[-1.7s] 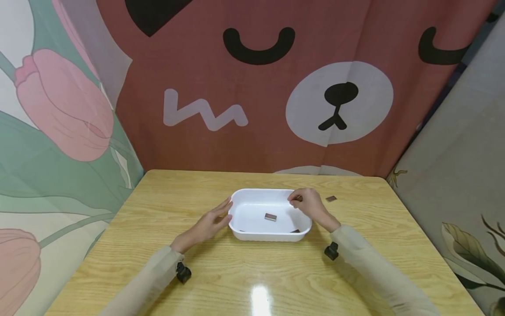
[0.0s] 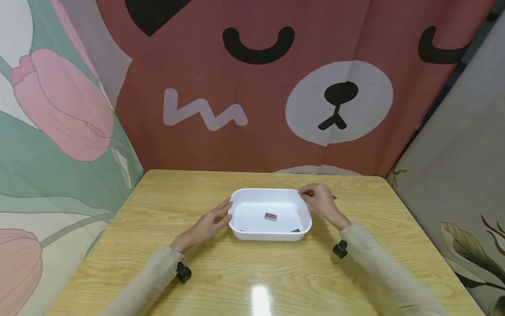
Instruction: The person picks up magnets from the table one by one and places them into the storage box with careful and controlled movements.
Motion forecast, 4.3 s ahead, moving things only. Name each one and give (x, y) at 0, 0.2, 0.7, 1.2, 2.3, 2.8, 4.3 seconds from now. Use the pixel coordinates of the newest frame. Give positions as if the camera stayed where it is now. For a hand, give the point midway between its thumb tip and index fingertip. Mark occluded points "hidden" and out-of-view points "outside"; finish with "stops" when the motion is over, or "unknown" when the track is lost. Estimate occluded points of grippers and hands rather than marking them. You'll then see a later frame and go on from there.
right hand: (302, 194) (303, 194) (312, 194) (322, 193) (335, 198) (334, 203) (334, 204)

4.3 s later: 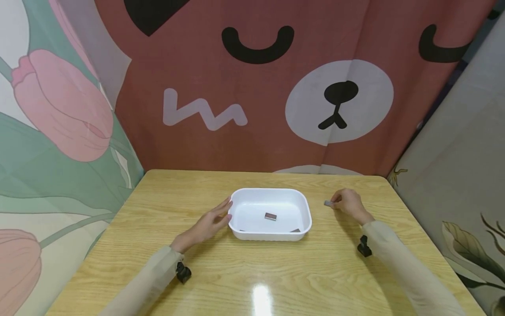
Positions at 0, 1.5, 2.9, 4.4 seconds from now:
small flat rectangular metallic magnet: (329, 204) (321, 192) (305, 187) (282, 182)
right hand: (334, 204) (327, 193) (310, 187) (287, 182)

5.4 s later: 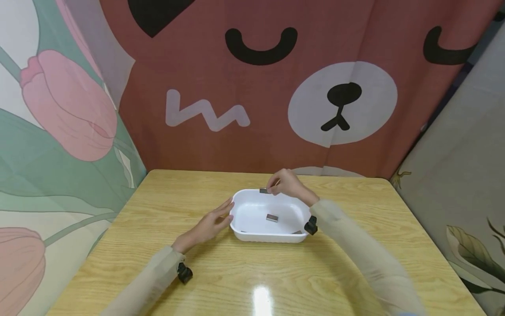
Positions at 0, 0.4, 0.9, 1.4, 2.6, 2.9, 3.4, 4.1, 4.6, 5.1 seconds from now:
small flat rectangular metallic magnet: (264, 190) (260, 194) (255, 199) (251, 200) (245, 208) stops
right hand: (269, 190) (265, 194) (260, 198) (255, 200) (251, 206) (250, 207) (250, 209) (252, 207) (255, 203) (258, 199)

